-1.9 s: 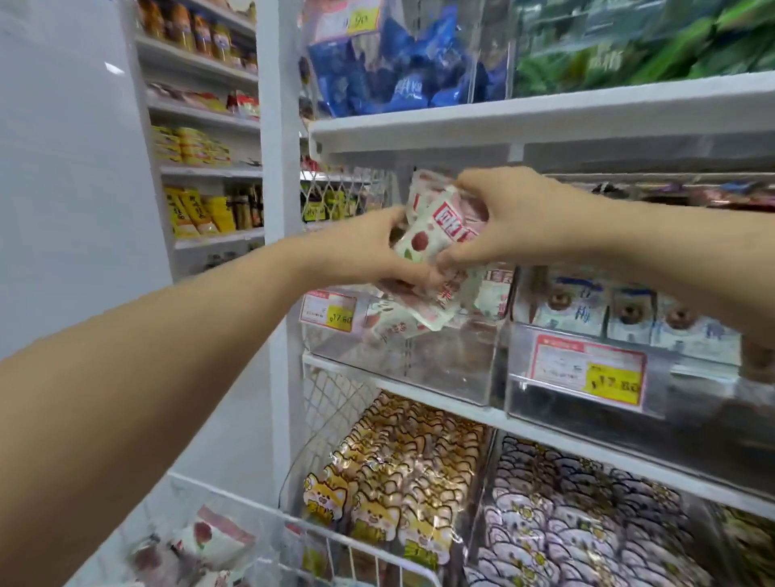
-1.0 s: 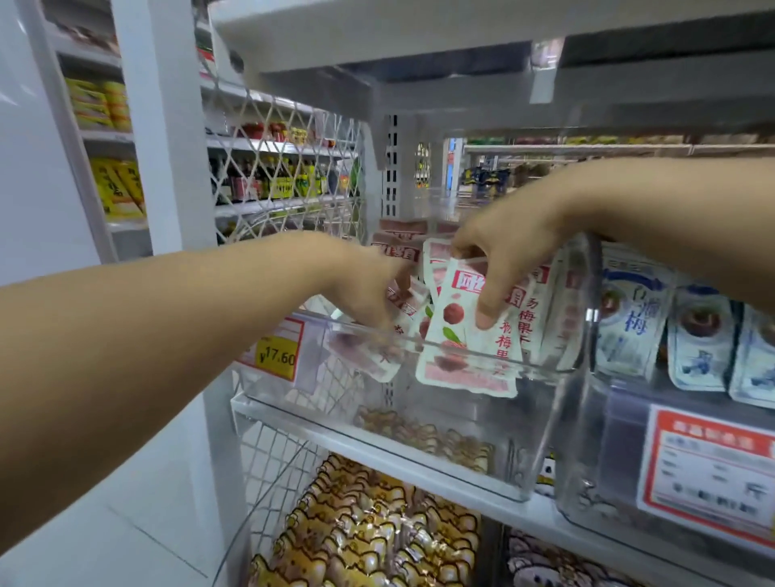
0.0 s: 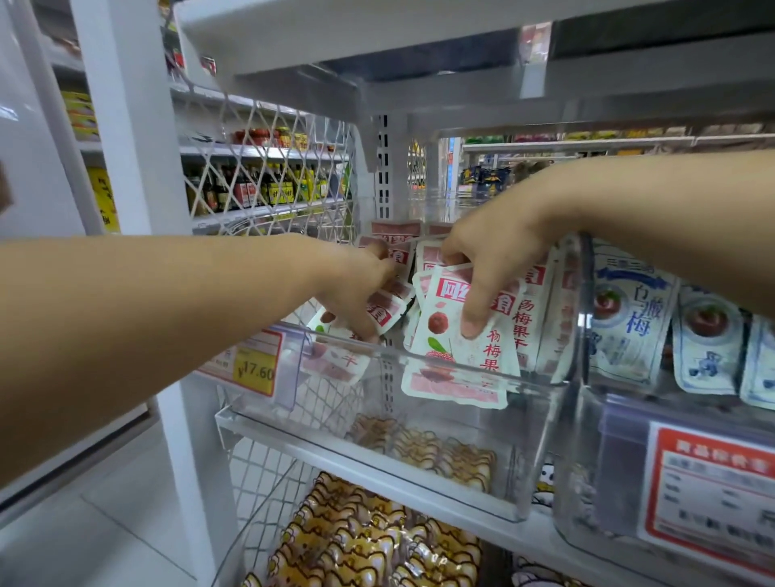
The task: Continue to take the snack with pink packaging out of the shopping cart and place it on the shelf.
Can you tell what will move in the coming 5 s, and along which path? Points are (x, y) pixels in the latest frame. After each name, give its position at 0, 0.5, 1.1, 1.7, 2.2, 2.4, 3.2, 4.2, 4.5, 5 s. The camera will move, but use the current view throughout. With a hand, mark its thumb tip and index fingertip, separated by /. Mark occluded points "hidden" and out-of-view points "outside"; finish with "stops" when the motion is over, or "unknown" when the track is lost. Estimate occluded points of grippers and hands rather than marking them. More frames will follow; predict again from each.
bunch of pink snack packets: (461, 339) (461, 336) (456, 339) (455, 336) (438, 325) (435, 326) (413, 318) (408, 325) (414, 326) (423, 327)
pink snack packet: (351, 338) (354, 335) (349, 339) (349, 337) (351, 322) (349, 323) (342, 329) (358, 256) (358, 256) (345, 325)
left hand: (374, 346)/(388, 274) (380, 346)/(393, 276) (380, 345)/(383, 268) (377, 339)/(370, 268) (378, 315)/(392, 226) (376, 354)/(390, 226) (372, 338)/(390, 219) (383, 323)/(345, 323) (405, 338)/(359, 329) (417, 331)/(383, 326)
right hand: (460, 332)/(459, 290) (459, 332)/(453, 297) (456, 335)/(456, 297) (455, 335)/(455, 293) (429, 330)/(441, 288) (427, 331)/(444, 288) (430, 315)/(426, 286) (431, 302)/(429, 265) (443, 308)/(446, 269) (452, 307)/(444, 275)

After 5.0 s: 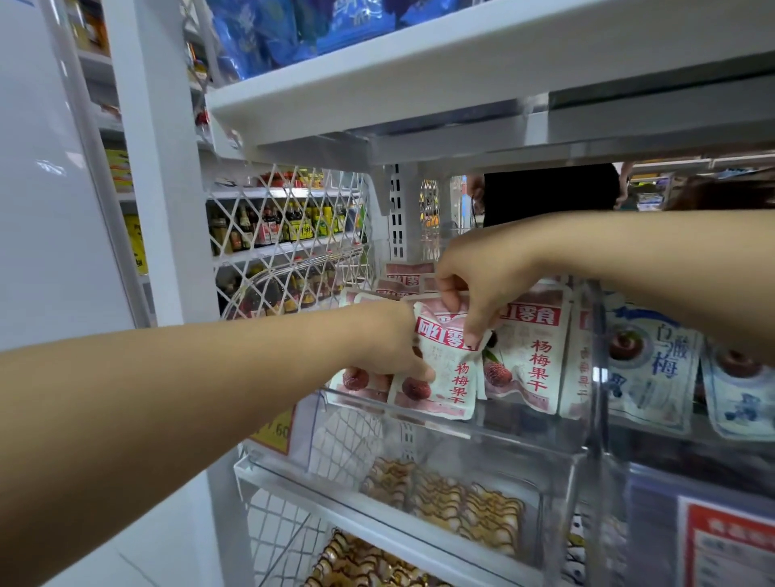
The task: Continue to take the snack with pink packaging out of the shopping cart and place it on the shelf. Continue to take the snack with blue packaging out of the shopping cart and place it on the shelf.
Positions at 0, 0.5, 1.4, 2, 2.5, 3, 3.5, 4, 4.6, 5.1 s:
bunch of pink snack packets: (441, 368) (435, 358) (438, 363) (435, 357) stops
pink snack packet: (361, 373) (362, 340) (367, 340) (366, 350) stops
left hand: (434, 374)/(400, 369) (428, 369)/(372, 387) (428, 366)/(383, 385) (392, 332)/(354, 347) outside unknown
right hand: (468, 350)/(459, 316) (440, 339)/(452, 315) (445, 342)/(464, 309) (402, 330)/(427, 307) outside outside outside outside outside outside

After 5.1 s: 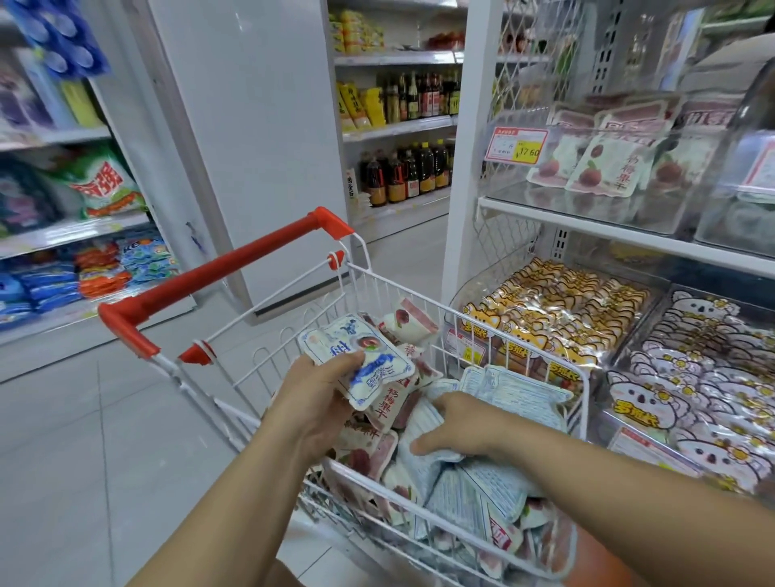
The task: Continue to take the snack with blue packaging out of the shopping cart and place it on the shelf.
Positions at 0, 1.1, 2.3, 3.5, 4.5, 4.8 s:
bunch of blue snack packets: (358, 357) (474, 383) (536, 408) (632, 368) (575, 376) (592, 361)
left hand: (363, 363)/(363, 349) (456, 397)/(451, 331) (506, 407)/(502, 320) (584, 373)/(576, 348) (519, 331)/(534, 327) (528, 324)/(530, 328)
right hand: (407, 448)/(427, 406) (485, 387)/(478, 403) (532, 408)/(521, 340) (574, 415)/(572, 344) (543, 414)/(538, 338) (550, 408)/(556, 343)

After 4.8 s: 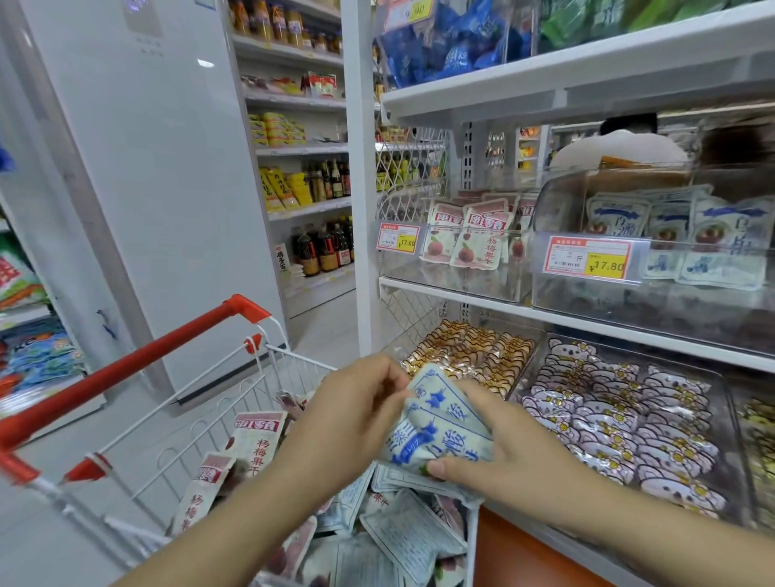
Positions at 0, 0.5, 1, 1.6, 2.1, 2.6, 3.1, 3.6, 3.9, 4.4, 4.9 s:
bunch of blue snack packets: (436, 426) (452, 376) (638, 147) (689, 247) (733, 262) (719, 266) (755, 267) (754, 266) (753, 266) (753, 267) outside
left hand: (406, 394)/(405, 399) (462, 393)/(438, 340) (634, 189)/(636, 109) (704, 239)/(699, 195) (754, 256)/(761, 203) (725, 263)/(673, 259) (751, 266)/(708, 283) (743, 253)/(711, 272) (740, 243)/(699, 270) (743, 242)/(685, 277) (732, 190)/(709, 167)
right hand: (428, 469)/(427, 410) (435, 412)/(438, 352) (606, 201)/(641, 145) (746, 225)/(729, 196) (759, 243)/(773, 211) (739, 254)/(757, 227) (773, 252)/(760, 208) (753, 245)/(748, 202) (754, 237)/(751, 206) (759, 240)/(744, 204) (722, 205)/(695, 168)

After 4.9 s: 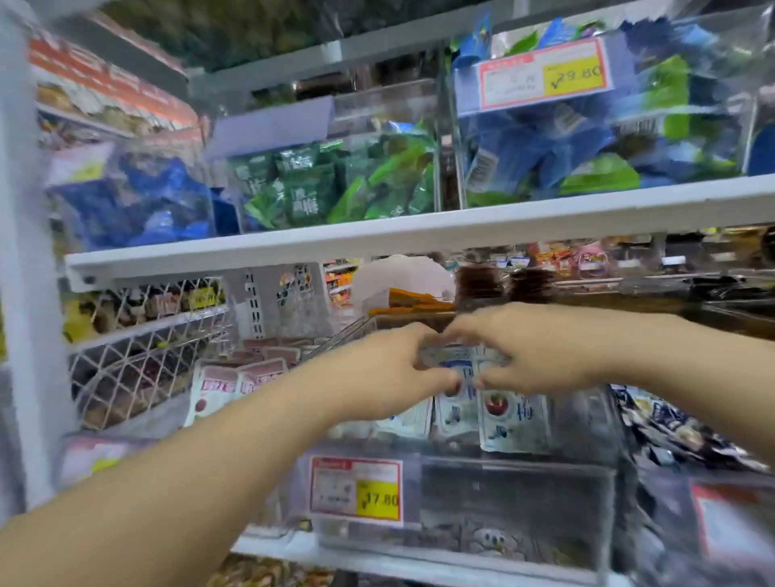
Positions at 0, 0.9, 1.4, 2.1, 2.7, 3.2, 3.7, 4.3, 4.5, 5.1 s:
left hand: (463, 373)/(446, 337) outside outside outside outside outside outside outside outside outside
right hand: (462, 385)/(434, 339) outside outside outside outside outside outside outside outside outside

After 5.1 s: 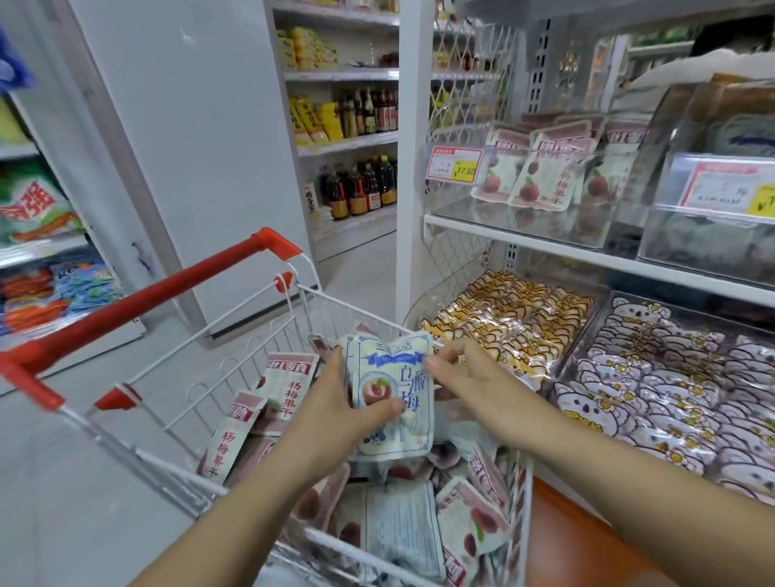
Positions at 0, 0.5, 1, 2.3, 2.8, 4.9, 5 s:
bunch of blue snack packets: (390, 397) (331, 386) (422, 428) (438, 368) (478, 335) hidden outside
left hand: (401, 411)/(378, 364) (345, 389)/(323, 365) (420, 417)/(407, 378) (433, 349)/(415, 348) (498, 353)/(430, 269) unknown
right hand: (411, 369)/(425, 370) (432, 484)/(432, 492) (433, 404)/(434, 408) (446, 392)/(473, 341) (512, 334)/(527, 217) outside outside

